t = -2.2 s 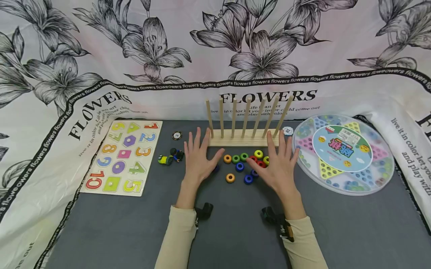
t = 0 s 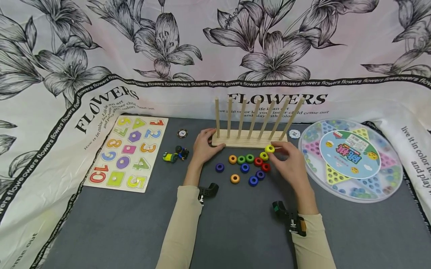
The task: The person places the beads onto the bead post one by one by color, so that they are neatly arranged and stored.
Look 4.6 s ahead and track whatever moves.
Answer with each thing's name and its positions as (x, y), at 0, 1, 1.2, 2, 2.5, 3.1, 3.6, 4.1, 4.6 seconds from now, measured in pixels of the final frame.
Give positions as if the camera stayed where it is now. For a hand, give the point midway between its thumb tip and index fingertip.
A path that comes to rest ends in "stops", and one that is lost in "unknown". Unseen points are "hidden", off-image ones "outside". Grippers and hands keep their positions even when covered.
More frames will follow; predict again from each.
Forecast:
yellow ring bead: (269, 149) (224, 103) (221, 100) (216, 96) (218, 137) stops
right hand: (272, 149) (228, 103) (225, 100) (219, 96) (229, 100) (263, 136) (268, 150) (267, 154) (263, 148)

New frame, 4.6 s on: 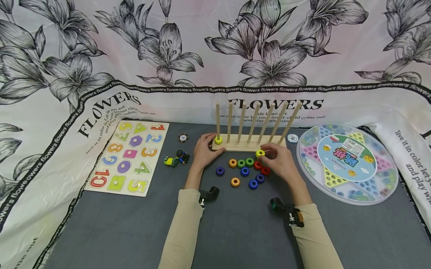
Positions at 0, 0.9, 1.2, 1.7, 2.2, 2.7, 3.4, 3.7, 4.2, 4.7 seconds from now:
yellow ring bead: (260, 153) (232, 134) (225, 124) (218, 104) (217, 99) (216, 113) (218, 137) stops
right hand: (262, 152) (234, 133) (228, 124) (221, 104) (220, 99) (220, 99) (226, 104) (231, 108) (243, 122) (259, 140)

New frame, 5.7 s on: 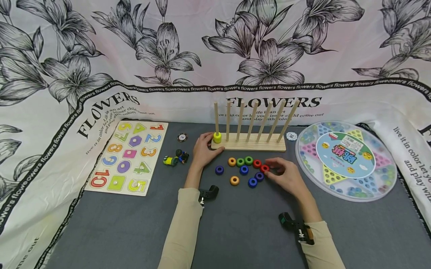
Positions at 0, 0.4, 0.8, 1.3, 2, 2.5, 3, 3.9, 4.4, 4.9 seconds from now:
red ring bead: (265, 169) (264, 168) (266, 158) (254, 144) (237, 124) (231, 104) (230, 100) (228, 139) stops
right hand: (268, 167) (269, 166) (269, 158) (258, 144) (239, 124) (233, 104) (232, 100) (237, 105) (255, 127) (260, 144)

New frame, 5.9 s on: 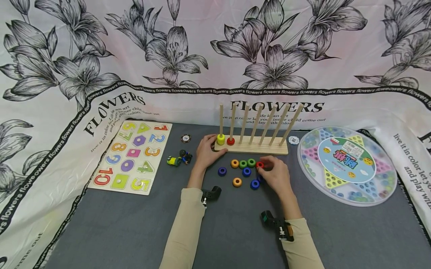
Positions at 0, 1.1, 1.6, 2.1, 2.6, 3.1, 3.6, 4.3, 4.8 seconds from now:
red ring bead: (260, 164) (247, 131) (241, 113) (236, 102) (233, 108) (231, 137) stops
right hand: (262, 163) (249, 130) (242, 112) (238, 101) (236, 101) (243, 109) (253, 130) (254, 153) (252, 161)

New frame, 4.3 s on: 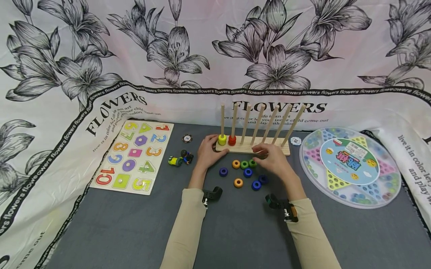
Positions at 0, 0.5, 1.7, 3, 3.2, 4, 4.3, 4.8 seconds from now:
green ring bead: (253, 164) (252, 163) (255, 142) (247, 113) (242, 142) stops
right hand: (255, 154) (254, 162) (257, 141) (252, 103) (252, 105) (249, 146) (247, 158) (246, 161)

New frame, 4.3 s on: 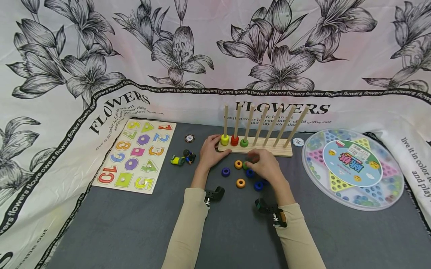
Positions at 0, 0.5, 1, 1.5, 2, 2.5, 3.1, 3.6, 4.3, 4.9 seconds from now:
green ring bead: (246, 165) (247, 164) (251, 153) (254, 131) (255, 109) (250, 114) (245, 139) stops
right hand: (249, 158) (248, 162) (253, 151) (257, 130) (258, 108) (257, 102) (262, 119) (270, 143) (268, 173) (268, 177)

